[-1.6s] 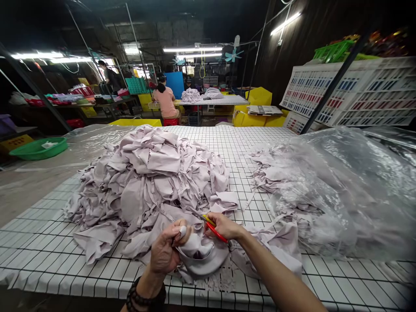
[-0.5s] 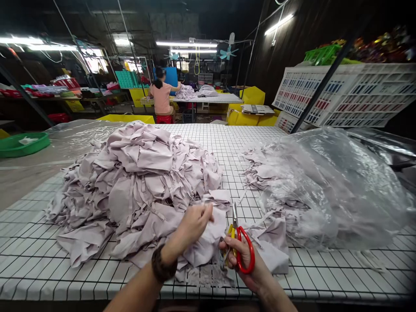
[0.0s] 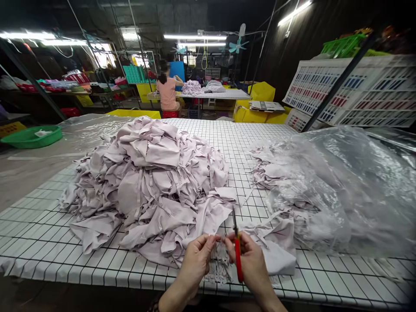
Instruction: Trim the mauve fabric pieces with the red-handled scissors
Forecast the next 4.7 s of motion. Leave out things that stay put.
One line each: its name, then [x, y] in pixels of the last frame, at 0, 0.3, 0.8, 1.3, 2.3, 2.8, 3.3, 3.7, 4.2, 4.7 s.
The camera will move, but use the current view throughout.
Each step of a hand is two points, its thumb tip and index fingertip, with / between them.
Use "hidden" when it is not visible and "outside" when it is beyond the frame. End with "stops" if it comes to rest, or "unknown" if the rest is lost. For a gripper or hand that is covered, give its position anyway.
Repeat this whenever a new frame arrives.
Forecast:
red and yellow handled scissors: [237, 243] [224, 228] [231, 230] [230, 248] [237, 244] [274, 241] [246, 211] [243, 189] [255, 195] [242, 214]
mauve fabric piece: [211, 221] [209, 218] [210, 220] [211, 220] [212, 220] [203, 193] [151, 126] hidden hidden hidden
mauve fabric piece: [225, 195] [225, 195] [225, 195] [225, 195] [225, 195] [225, 195] [225, 195] [226, 198] [225, 188] [221, 185]
right hand: [223, 241]/[225, 238] [213, 231]/[217, 227] [219, 237]/[226, 234] [223, 255]/[233, 247] [229, 245]/[244, 247] [261, 240]/[271, 247] [243, 212]/[246, 212] [232, 191]/[237, 192] [245, 194]/[248, 199] [230, 208]/[238, 208]

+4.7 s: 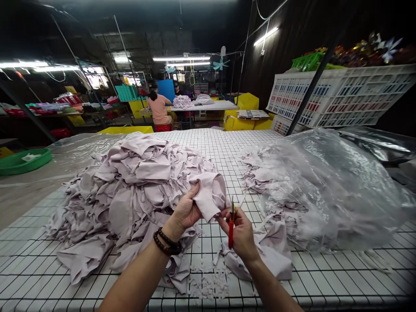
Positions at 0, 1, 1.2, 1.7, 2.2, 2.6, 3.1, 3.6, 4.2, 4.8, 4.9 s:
red and yellow handled scissors: [232, 221] [292, 230] [292, 222] [302, 229] [258, 218] [263, 228] [242, 284] [225, 237] [220, 218] [235, 249] [233, 249]
mauve fabric piece: [263, 254] [263, 254] [263, 254] [266, 250] [246, 245] [209, 204] [211, 221] [203, 229] [198, 230] [197, 226] [197, 226]
right hand: [220, 217]/[228, 216] [284, 230]/[284, 226] [286, 223]/[291, 222] [280, 224]/[290, 227] [249, 220]/[254, 215] [251, 223]/[257, 226] [231, 294]/[235, 292] [222, 246]/[221, 236] [215, 222]/[217, 220] [229, 261]/[239, 249] [227, 261]/[237, 249]

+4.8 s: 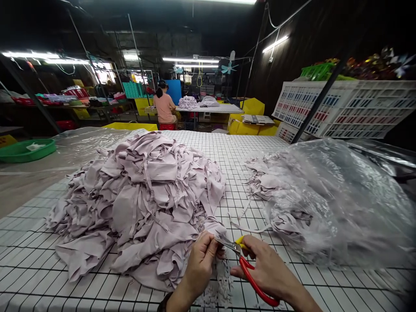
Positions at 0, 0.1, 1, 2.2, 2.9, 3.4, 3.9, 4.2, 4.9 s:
red and yellow handled scissors: [242, 257] [241, 257] [240, 262] [211, 218] [298, 200] [250, 166] [252, 232] [265, 274] [230, 242]
mauve fabric piece: [213, 231] [212, 231] [213, 235] [213, 256] [226, 234] [241, 229] [225, 248] [226, 249] [216, 251]
left hand: [218, 239]/[222, 251] [220, 242]/[224, 253] [221, 247]/[225, 256] outside [206, 208]/[197, 222] [260, 264]/[244, 281] [231, 274]/[235, 270] [223, 255]/[232, 256] [208, 256]/[213, 262]
right hand: [237, 269]/[247, 257] [234, 269]/[245, 257] [230, 266]/[247, 265] [210, 221]/[212, 220] [278, 195]/[285, 198] [237, 167]/[242, 168] [236, 229]/[245, 231] [243, 271]/[255, 275] [218, 242]/[221, 237]

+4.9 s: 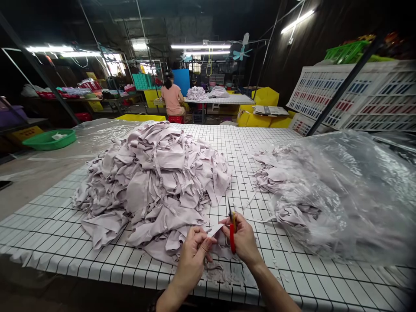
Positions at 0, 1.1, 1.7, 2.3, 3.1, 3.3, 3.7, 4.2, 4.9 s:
red and yellow handled scissors: [232, 227] [234, 253] [235, 254] [273, 245] [303, 209] [327, 210] [351, 203] [260, 211] [289, 197]
mauve fabric piece: [219, 236] [231, 232] [233, 232] [235, 239] hidden hidden hidden hidden hidden
mauve fabric piece: hidden hidden hidden hidden [288, 207] [302, 217] [293, 221] [240, 217] [249, 215]
left hand: [211, 238]/[216, 243] [219, 236]/[218, 248] [219, 238]/[219, 248] [220, 243]/[221, 234] [221, 170]/[216, 162] [260, 220]/[259, 208] [279, 228]/[276, 225] [227, 201]/[233, 205] [216, 238]/[217, 235]
right hand: [220, 226]/[224, 223] [224, 260]/[238, 254] [228, 256]/[240, 257] [265, 244]/[271, 250] [295, 209]/[296, 209] [309, 206]/[315, 208] [321, 201]/[328, 202] [246, 214]/[252, 211] [274, 193]/[280, 195]

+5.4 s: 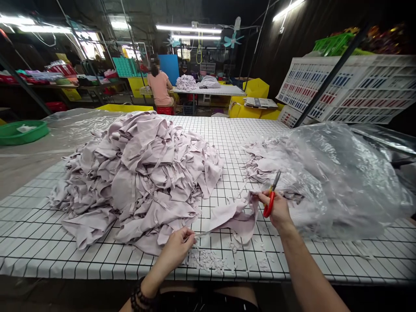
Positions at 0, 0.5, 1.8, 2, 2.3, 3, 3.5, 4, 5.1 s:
red and yellow handled scissors: [271, 194] hidden [245, 218] [241, 223] [249, 238] [243, 240] [243, 242] [248, 229] [266, 190]
mauve fabric piece: [237, 218] [221, 211] [226, 215] [225, 212] [226, 211] [223, 212] [224, 212] [222, 221] [231, 218]
left hand: [195, 234]/[196, 237] [224, 249]/[214, 238] [228, 221]/[231, 227] [227, 219]/[233, 228] [226, 220]/[229, 227] [226, 224]/[229, 232] [227, 224]/[228, 232] [235, 259]/[241, 266] [206, 214]/[200, 222]

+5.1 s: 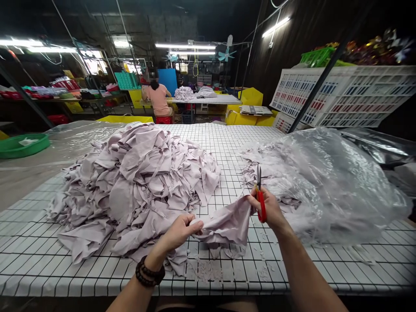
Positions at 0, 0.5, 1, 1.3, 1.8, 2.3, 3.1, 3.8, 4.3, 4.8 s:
red and yellow handled scissors: [260, 196] [242, 189] [229, 229] [241, 210] [250, 208] [245, 230] [242, 255] [224, 230] [235, 242] [229, 245]
mauve fabric piece: [228, 225] [218, 224] [208, 224] [212, 227] [205, 212] [212, 198] [213, 218] stops
left hand: [203, 221]/[197, 231] [191, 206]/[197, 208] [188, 202]/[194, 199] [188, 202]/[192, 203] [205, 175]/[201, 183] [231, 168]/[227, 170] [224, 241]/[224, 247] [210, 231]/[212, 237] [212, 229]/[215, 236] [213, 234]/[215, 241]
right hand: [246, 196]/[252, 196] [234, 196]/[238, 192] [224, 237]/[227, 231] [234, 218]/[237, 213] [243, 208]/[245, 208] [238, 237]/[235, 236] [229, 254]/[229, 256] [215, 228]/[219, 226] [226, 249]/[237, 243] [226, 250]/[232, 245]

